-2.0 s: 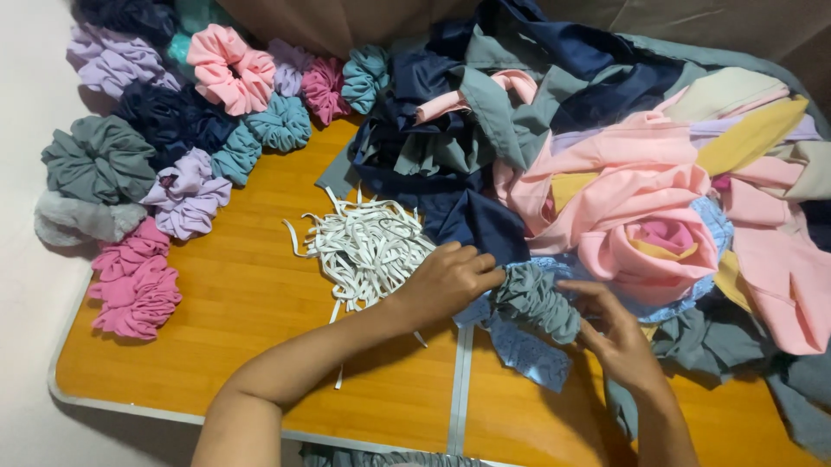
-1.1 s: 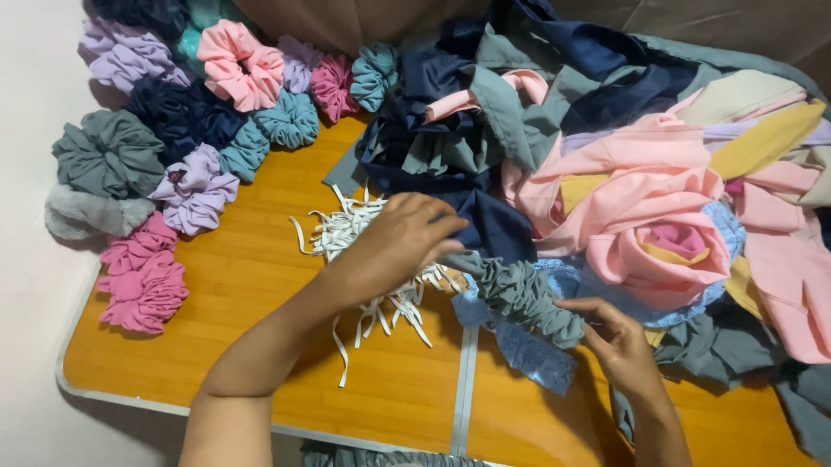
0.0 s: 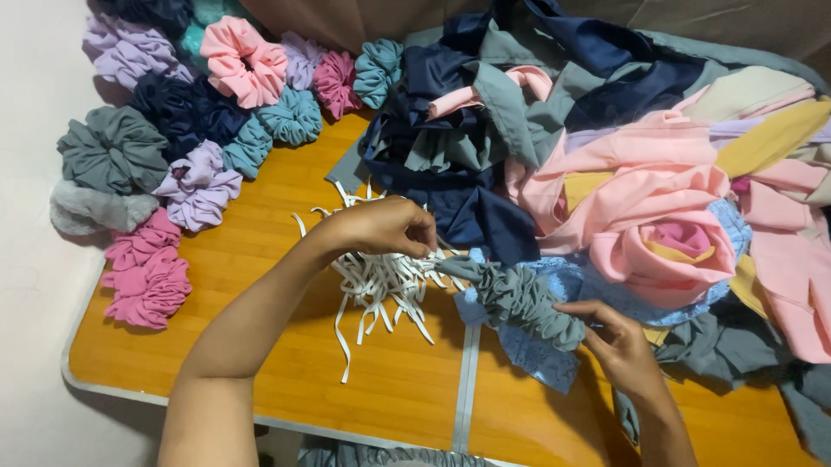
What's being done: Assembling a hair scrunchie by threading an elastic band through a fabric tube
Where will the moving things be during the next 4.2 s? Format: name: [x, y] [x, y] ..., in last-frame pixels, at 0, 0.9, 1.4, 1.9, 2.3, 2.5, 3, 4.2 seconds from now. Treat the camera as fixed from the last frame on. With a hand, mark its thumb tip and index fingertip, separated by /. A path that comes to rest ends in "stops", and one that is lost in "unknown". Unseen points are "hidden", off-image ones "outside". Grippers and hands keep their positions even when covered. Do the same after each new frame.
grey-green fabric tube: [519, 298] [509, 287] [498, 291] [514, 288] [526, 289] [525, 291] [522, 287] [522, 300]
white elastic band: [432, 257] [428, 226] [401, 205] [416, 216] [439, 247] [428, 239] [423, 211] [436, 245]
thin metal loop turner: hidden hidden [419, 215] [430, 226] [437, 227] [434, 231] [435, 219] hidden
left hand: [425, 254]/[432, 253] [431, 209]/[430, 217] [391, 175]/[393, 182] [402, 194]/[405, 198] [427, 247]/[431, 246] [407, 231]/[412, 230] [407, 193]/[403, 196] [438, 240]/[438, 236]
right hand: [575, 325]/[560, 308] [570, 336]/[542, 313] [568, 343]/[536, 320] [573, 330]/[554, 312] [590, 340]/[569, 315] [590, 340]/[568, 318] [580, 330]/[565, 315] [577, 337]/[563, 324]

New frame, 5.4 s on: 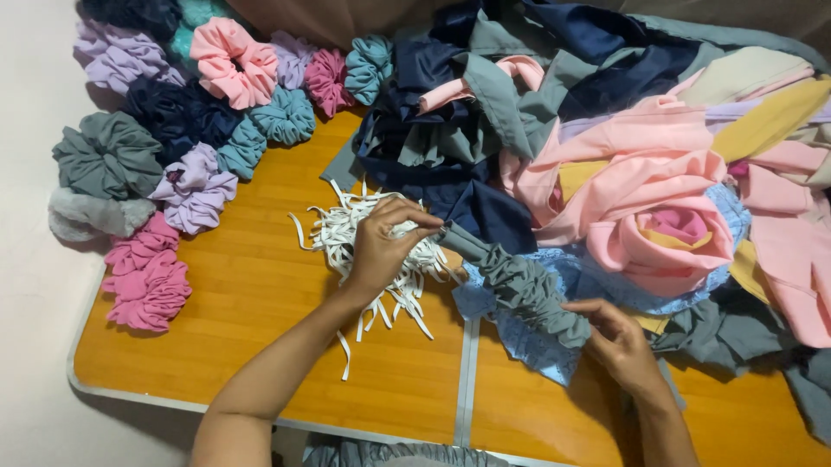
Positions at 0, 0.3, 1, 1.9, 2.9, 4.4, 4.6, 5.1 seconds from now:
grey-green fabric tube: [522, 284] [527, 283] [506, 278] [511, 285] [522, 292] [507, 282] stops
white elastic band: [428, 230] [428, 227] [460, 262] [440, 259] [421, 273] [454, 276] [436, 261] [458, 290]
left hand: [438, 231]/[437, 221] [437, 228]/[440, 219] [461, 259]/[467, 246] [438, 257]/[433, 253] [384, 229]/[382, 228] [456, 284]/[458, 274] [434, 259]/[438, 258] [453, 291]/[456, 286]
right hand: [578, 323]/[565, 309] [588, 321]/[571, 307] [556, 307]/[533, 279] [565, 300]/[559, 282] [587, 309]/[582, 289] [570, 312]/[557, 297] [568, 311]/[552, 291] [563, 323]/[554, 308]

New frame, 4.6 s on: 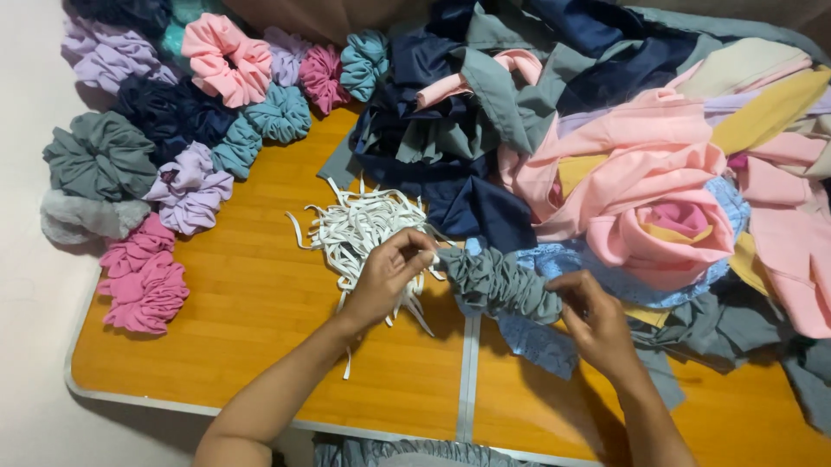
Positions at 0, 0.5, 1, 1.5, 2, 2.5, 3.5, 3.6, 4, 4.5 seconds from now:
grey-green fabric tube: [501, 283] [506, 285] [505, 279] [501, 277] [506, 286] [484, 260] [481, 266] [483, 270] [513, 292] [483, 273]
white elastic band: [434, 259] [457, 288] [394, 241] [428, 260] [387, 234] [348, 208] hidden hidden hidden hidden
left hand: [433, 258]/[436, 256] [452, 289]/[455, 284] [394, 239]/[393, 234] [425, 258]/[422, 258] [462, 286]/[457, 280] [341, 214]/[334, 208] [340, 231]/[340, 230] [359, 238]/[365, 243] [467, 300]/[467, 300] [398, 264]/[402, 261]
right hand: [566, 307]/[551, 287] [561, 319]/[553, 304] [582, 309]/[580, 298] [582, 308]/[576, 290] [555, 300]/[549, 281] [596, 296]/[592, 277] [605, 294]/[602, 280] [587, 296]/[583, 279] [565, 296]/[561, 273] [579, 287]/[575, 267]

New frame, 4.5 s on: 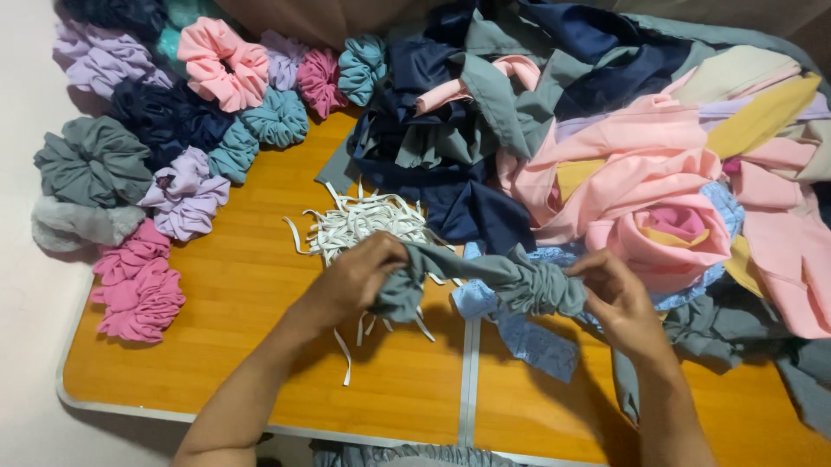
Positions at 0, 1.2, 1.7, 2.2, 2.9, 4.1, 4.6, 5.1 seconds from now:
grey-green fabric tube: [483, 274] [482, 304] [478, 276] [493, 305] [473, 273] [496, 290] [501, 305] [454, 268]
thin metal loop turner: hidden hidden hidden [684, 375] hidden hidden hidden [719, 383]
left hand: [398, 266]/[402, 263] [458, 298]/[456, 297] [378, 248]/[377, 250] [473, 301]/[473, 298] [383, 262]/[378, 262] [448, 316]/[441, 310] [483, 314]/[479, 312] [362, 253]/[361, 251]
right hand: [578, 288]/[573, 267] [537, 294]/[530, 277] [563, 288]/[561, 269] [540, 297]/[536, 277] [559, 292]/[560, 272] [557, 295]/[557, 276] [535, 300]/[531, 279] [568, 304]/[567, 284]

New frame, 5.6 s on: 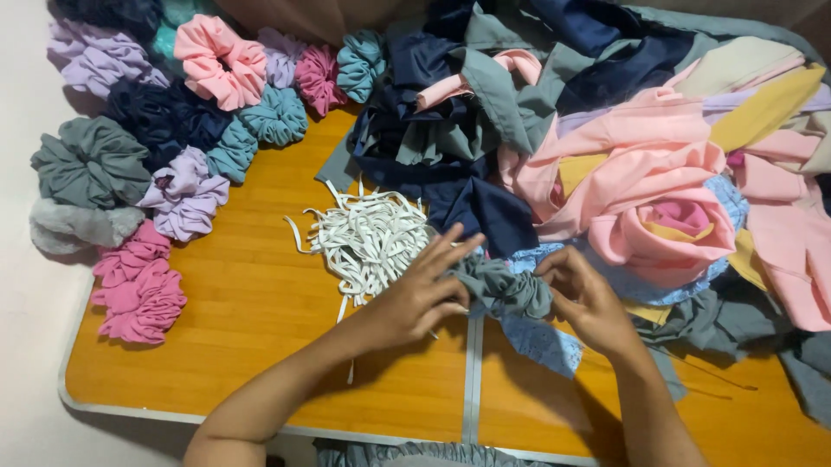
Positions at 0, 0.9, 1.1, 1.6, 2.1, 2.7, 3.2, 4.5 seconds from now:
grey-green fabric tube: [501, 285] [481, 303] [445, 266] [510, 295] [470, 280] [489, 292] [468, 288] [454, 271]
thin metal loop turner: [708, 372] hidden hidden [687, 367] hidden hidden [671, 368] [671, 368]
left hand: [469, 308]/[463, 302] [462, 299]/[460, 297] [391, 254]/[390, 250] [493, 320]/[482, 318] [414, 273]/[417, 269] [471, 295]/[472, 291] [438, 274]/[443, 268] [435, 260]/[430, 255]
right hand: [539, 291]/[539, 271] [542, 302]/[526, 282] [569, 300]/[563, 282] [536, 296]/[535, 280] [550, 293]/[556, 281] [526, 295]/[520, 276] [533, 284]/[526, 269] [494, 277]/[492, 259]

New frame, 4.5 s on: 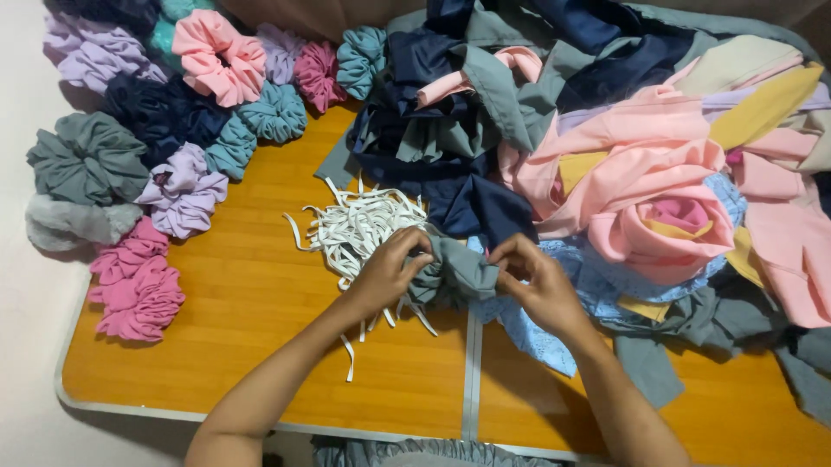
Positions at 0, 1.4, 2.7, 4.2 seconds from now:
grey-green fabric tube: [453, 270] [458, 231] [457, 270] [456, 277]
white elastic band: hidden [514, 251] [458, 244] [456, 246]
left hand: [434, 259]/[429, 254] [405, 227]/[400, 230] [459, 249]/[450, 229] [454, 257]/[452, 240]
right hand: [492, 276]/[490, 258] [520, 224]/[518, 222] [476, 239]/[464, 236] [459, 255]/[461, 231]

